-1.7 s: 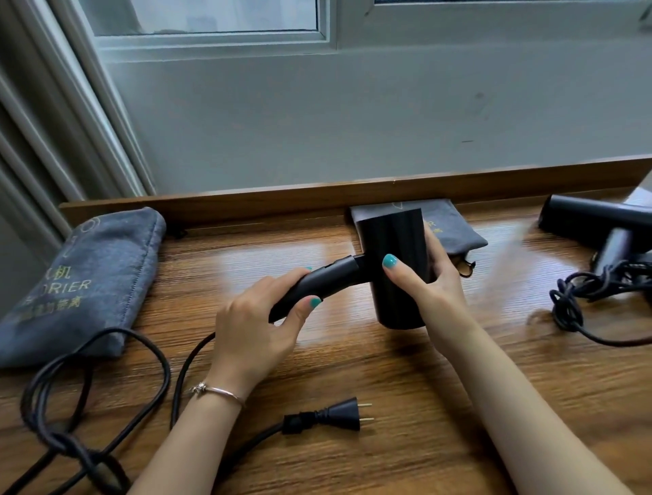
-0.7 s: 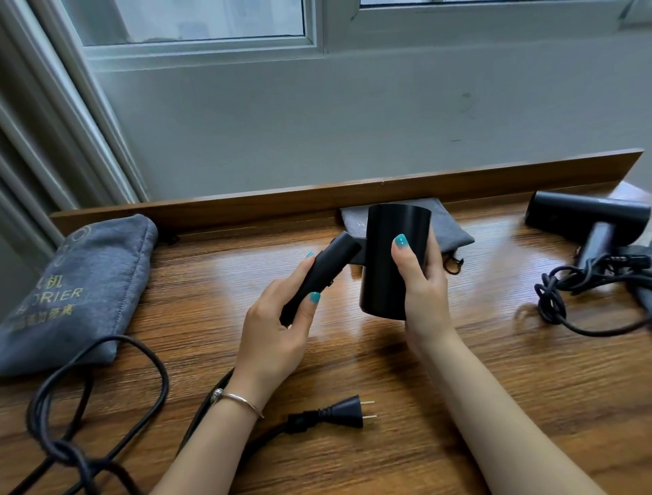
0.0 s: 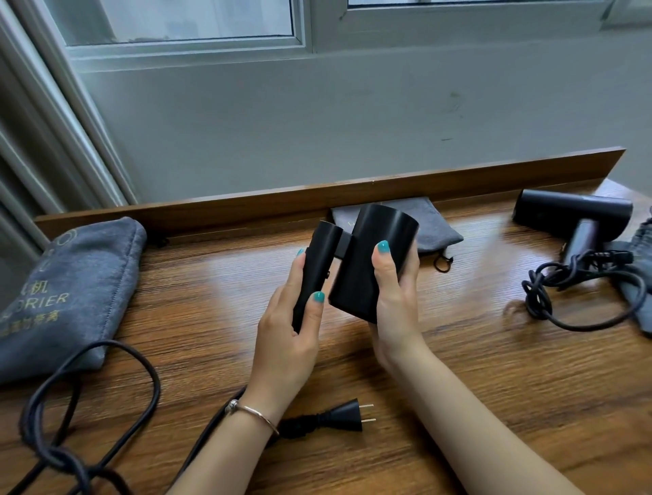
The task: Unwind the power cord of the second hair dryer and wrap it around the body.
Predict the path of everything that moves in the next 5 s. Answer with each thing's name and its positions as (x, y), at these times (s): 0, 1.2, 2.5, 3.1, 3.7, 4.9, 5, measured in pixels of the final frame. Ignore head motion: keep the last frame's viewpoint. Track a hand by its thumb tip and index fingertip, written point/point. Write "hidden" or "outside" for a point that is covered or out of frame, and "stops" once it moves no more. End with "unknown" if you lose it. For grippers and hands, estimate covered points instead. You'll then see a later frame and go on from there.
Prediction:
black folding hair dryer with cord: (362, 260) (317, 260) (189, 184) (140, 225) (139, 233) (239, 264) (240, 270)
left hand: (321, 298)/(303, 252) (313, 282)/(274, 236) (220, 208)/(130, 190) (189, 239)/(69, 237) (181, 257)/(67, 238) (248, 316)/(183, 226) (244, 320)/(190, 229)
right hand: (374, 248)/(397, 222) (340, 277)/(314, 275) (318, 276)/(303, 279) (323, 245)/(325, 248) (264, 228)/(280, 221) (252, 262)/(264, 240) (255, 261)/(265, 244)

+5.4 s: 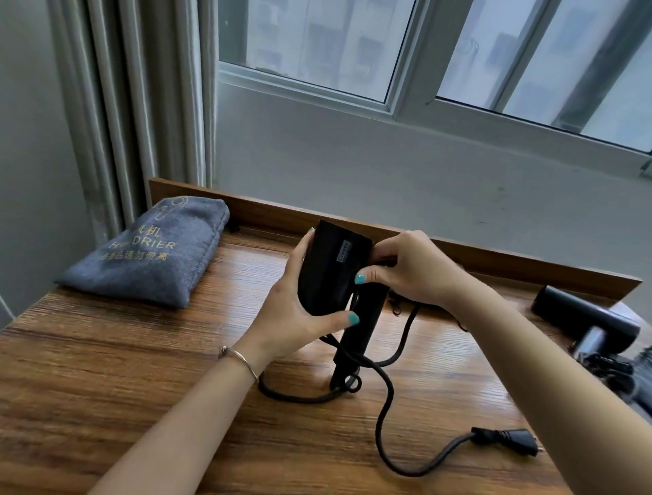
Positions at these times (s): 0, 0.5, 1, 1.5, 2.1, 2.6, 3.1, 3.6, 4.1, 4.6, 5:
black folding hair dryer with cord: (342, 274) (324, 273) (325, 271) (289, 246) (262, 239) (259, 243) (255, 243) (251, 242) (266, 247) (305, 248) (312, 258)
left hand: (354, 316)/(318, 229) (337, 302)/(304, 226) (333, 304)/(311, 239) (302, 271)/(281, 228) (284, 254)/(252, 223) (283, 249)/(244, 231) (285, 244)/(211, 229) (284, 249)/(202, 225) (298, 260)/(227, 215) (320, 281)/(267, 203) (321, 283)/(281, 215)
right hand: (352, 273)/(360, 271) (365, 260)/(369, 264) (374, 242)/(367, 265) (343, 255)/(333, 249) (311, 314)/(306, 249) (285, 345)/(293, 326) (296, 357)/(298, 343) (377, 326)/(340, 310) (349, 290)/(344, 291) (362, 179)/(357, 177) (353, 199)/(373, 201)

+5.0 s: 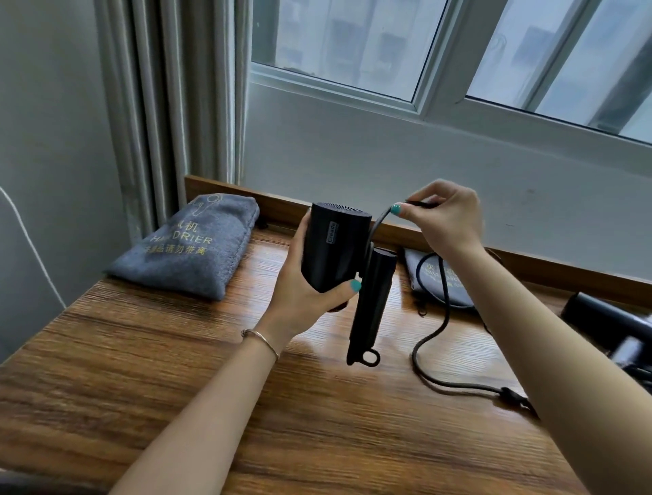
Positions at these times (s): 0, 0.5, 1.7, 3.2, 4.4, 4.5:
black folding hair dryer with cord: (345, 257) (324, 243) (285, 235) (349, 265) (300, 245) (299, 246)
left hand: (353, 282)/(317, 214) (336, 255)/(306, 222) (298, 243)/(246, 224) (344, 280)/(330, 221) (292, 239)/(281, 230) (293, 242)/(274, 232)
right hand: (387, 200)/(406, 202) (363, 276)/(363, 283) (372, 357)/(374, 364) (409, 222)/(412, 219) (341, 325)/(345, 336) (337, 330)/(343, 343)

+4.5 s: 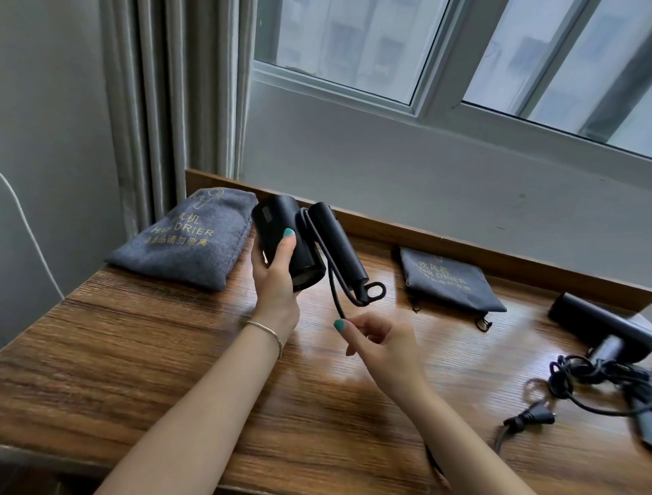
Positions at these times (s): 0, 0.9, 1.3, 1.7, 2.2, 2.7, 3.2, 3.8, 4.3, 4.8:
black folding hair dryer with cord: (300, 240) (347, 252) (345, 252) (340, 246) (317, 232) (297, 231) (282, 231) (335, 250) (347, 252) (337, 245)
left hand: (295, 235)/(275, 225) (355, 265)/(314, 213) (347, 262)/(317, 211) (339, 254)/(314, 211) (308, 233)/(303, 218) (288, 229)/(289, 220) (291, 234)/(245, 217) (341, 261)/(301, 214) (345, 262)/(318, 217) (330, 252)/(319, 227)
right hand: (336, 321)/(341, 334) (385, 211)/(384, 205) (379, 210)/(389, 210) (374, 248)/(379, 255) (361, 262)/(361, 234) (338, 309)/(330, 315) (334, 331)/(325, 334) (380, 202)/(383, 207) (392, 226)/(396, 221) (376, 259)/(372, 252)

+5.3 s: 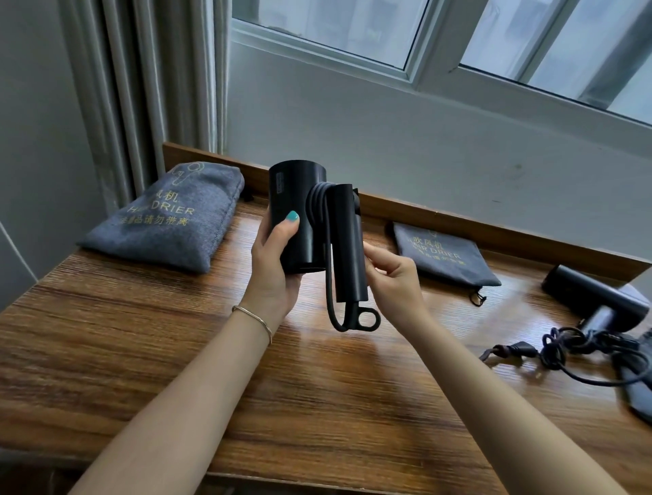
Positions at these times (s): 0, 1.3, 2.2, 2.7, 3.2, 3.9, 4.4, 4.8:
black folding hair dryer with cord: (311, 216) (353, 245) (334, 219) (293, 206) (294, 216) (360, 238) (363, 253) (343, 246)
left hand: (302, 220)/(299, 206) (355, 255)/(325, 195) (324, 227)/(309, 197) (278, 208)/(279, 197) (293, 215)/(267, 197) (358, 252)/(332, 193) (356, 259)/(345, 217) (346, 249)/(323, 216)
right hand: (356, 254)/(350, 238) (381, 229)/(379, 227) (369, 238)/(361, 236) (340, 297)/(327, 284) (332, 328)/(326, 316) (408, 207)/(402, 204) (409, 240)/(399, 228) (375, 263)/(369, 258)

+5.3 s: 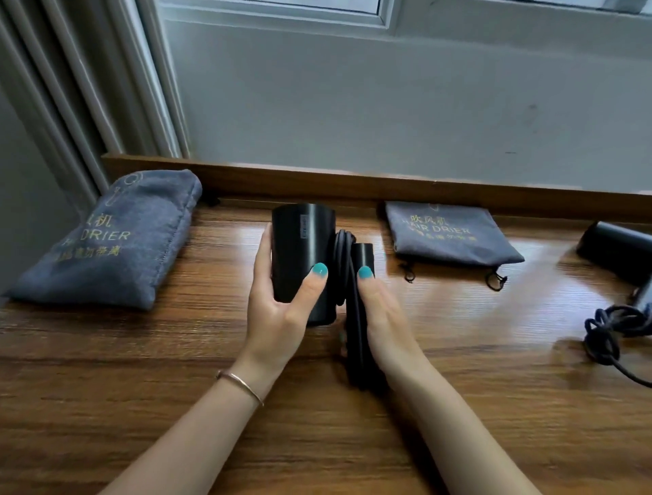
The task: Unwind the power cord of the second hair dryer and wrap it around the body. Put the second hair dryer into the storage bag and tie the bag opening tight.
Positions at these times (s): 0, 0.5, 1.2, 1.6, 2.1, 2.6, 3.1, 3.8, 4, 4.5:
black folding hair dryer with cord: (316, 263) (425, 268) (542, 318) (502, 338) (521, 387) (489, 461) (396, 479) (375, 454) (375, 452) (369, 475)
gray drawstring storage bag: (448, 234) (448, 234) (453, 267) (375, 246) (359, 278) (327, 331) (332, 326) (344, 331) (336, 344) (333, 338)
left hand: (322, 273)/(284, 221) (363, 259)/(369, 219) (392, 248)/(423, 257) (318, 239)/(332, 192) (374, 323)/(382, 292) (357, 414)/(347, 367) (297, 349)/(335, 359) (266, 396)/(362, 324) (308, 433)/(386, 347) (384, 361)/(374, 365)
right hand: (359, 270)/(337, 287) (478, 281)/(440, 305) (613, 342)/(554, 367) (575, 357)/(528, 395) (594, 399)/(557, 440) (566, 467)/outside (461, 469)/outside (421, 405)/(418, 440) (422, 409)/(423, 414) (417, 437)/(407, 448)

